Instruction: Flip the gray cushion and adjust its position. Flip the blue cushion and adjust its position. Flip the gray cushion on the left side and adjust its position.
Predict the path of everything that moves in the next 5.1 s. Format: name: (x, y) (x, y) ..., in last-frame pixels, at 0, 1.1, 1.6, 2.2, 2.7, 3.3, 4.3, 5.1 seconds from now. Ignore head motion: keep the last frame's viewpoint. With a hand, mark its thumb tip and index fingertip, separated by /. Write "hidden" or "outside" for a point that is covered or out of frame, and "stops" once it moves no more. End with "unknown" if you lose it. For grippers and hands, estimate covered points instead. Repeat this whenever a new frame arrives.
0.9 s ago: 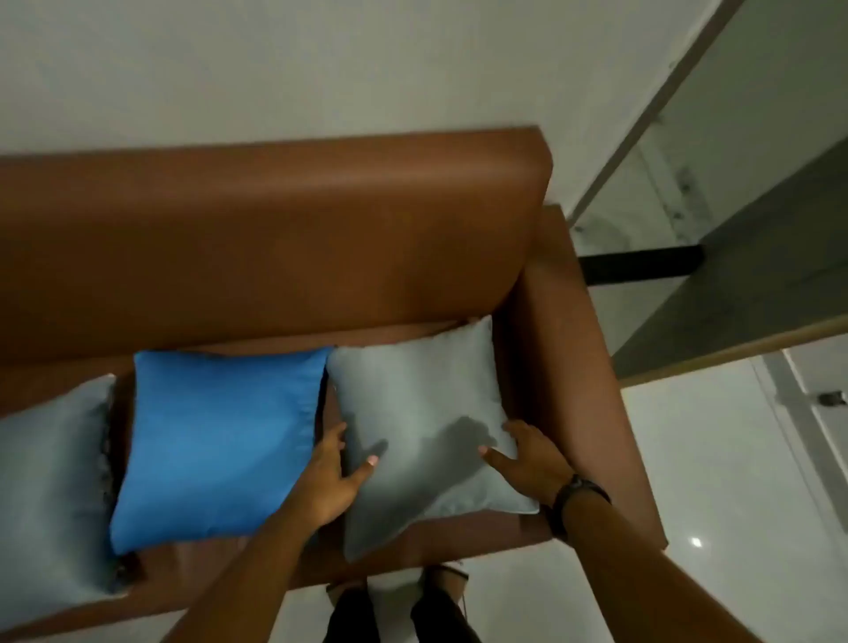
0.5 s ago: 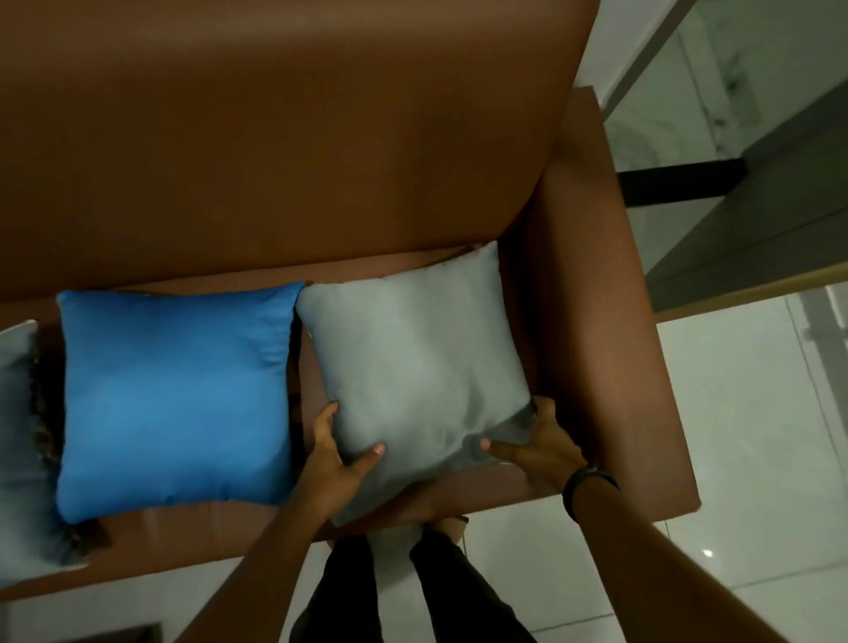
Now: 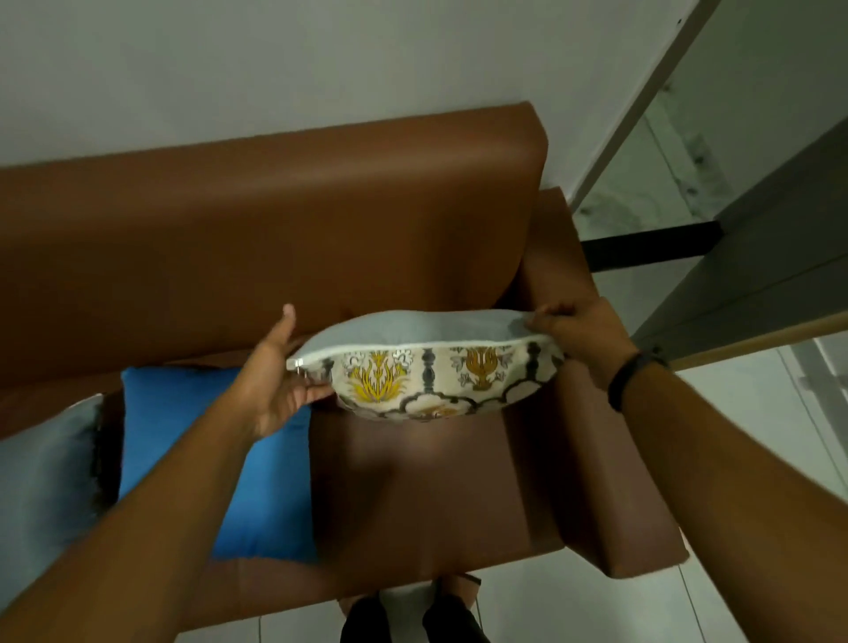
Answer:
gray cushion with cream floral front: (431, 362) (432, 300) (442, 301) stops
blue cushion with fan-patterned front: (232, 471) (232, 471) (207, 460) (94, 497) (114, 362) (143, 362) (33, 370) (33, 370)
gray cushion with cream floral front: (44, 484) (44, 484) (44, 484) (44, 484) (44, 484) (44, 484) (80, 521) (28, 355)
left hand: (292, 309)/(338, 338) (377, 380)/(352, 318) (173, 492)/(136, 470) (42, 487)/(59, 476) (27, 311)/(75, 316) (146, 413)/(96, 339) outside outside
right hand: (525, 322)/(534, 328) (462, 369)/(488, 308) (270, 518)/(300, 479) (233, 454)/(260, 448) (234, 284)/(279, 270) (267, 391)/(274, 325) outside/(61, 538) outside/(8, 326)

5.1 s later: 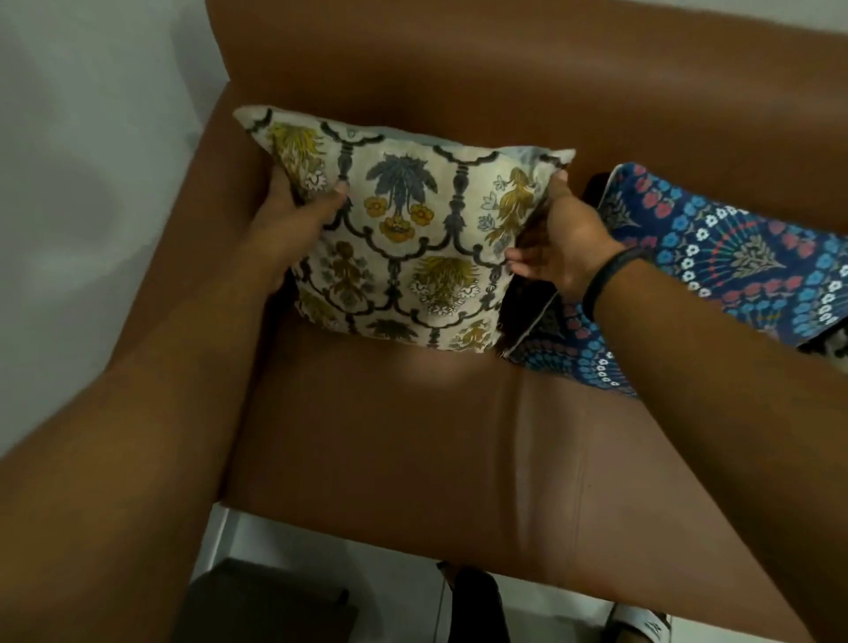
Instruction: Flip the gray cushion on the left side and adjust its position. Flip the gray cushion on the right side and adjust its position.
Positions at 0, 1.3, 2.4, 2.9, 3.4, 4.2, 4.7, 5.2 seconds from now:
gray cushion with cream floral front: (835, 345) (835, 345) (835, 345) (835, 345) (835, 345) outside outside outside
blue cushion with fan-patterned front: (716, 285) (716, 285) (714, 296) (742, 301) (744, 280) (811, 289) stops
gray cushion with cream floral front: (400, 232) (337, 233) (316, 241) (316, 241) (316, 241) hidden hidden hidden
left hand: (349, 177)/(296, 154) (338, 322)/(222, 295) (600, 345)/(561, 262) (659, 325)/(601, 231) (644, 334)/(559, 279) outside outside outside
right hand: (556, 169)/(523, 207) (401, 268)/(355, 140) (716, 294)/(796, 282) (778, 313)/outside (776, 282)/outside outside outside outside

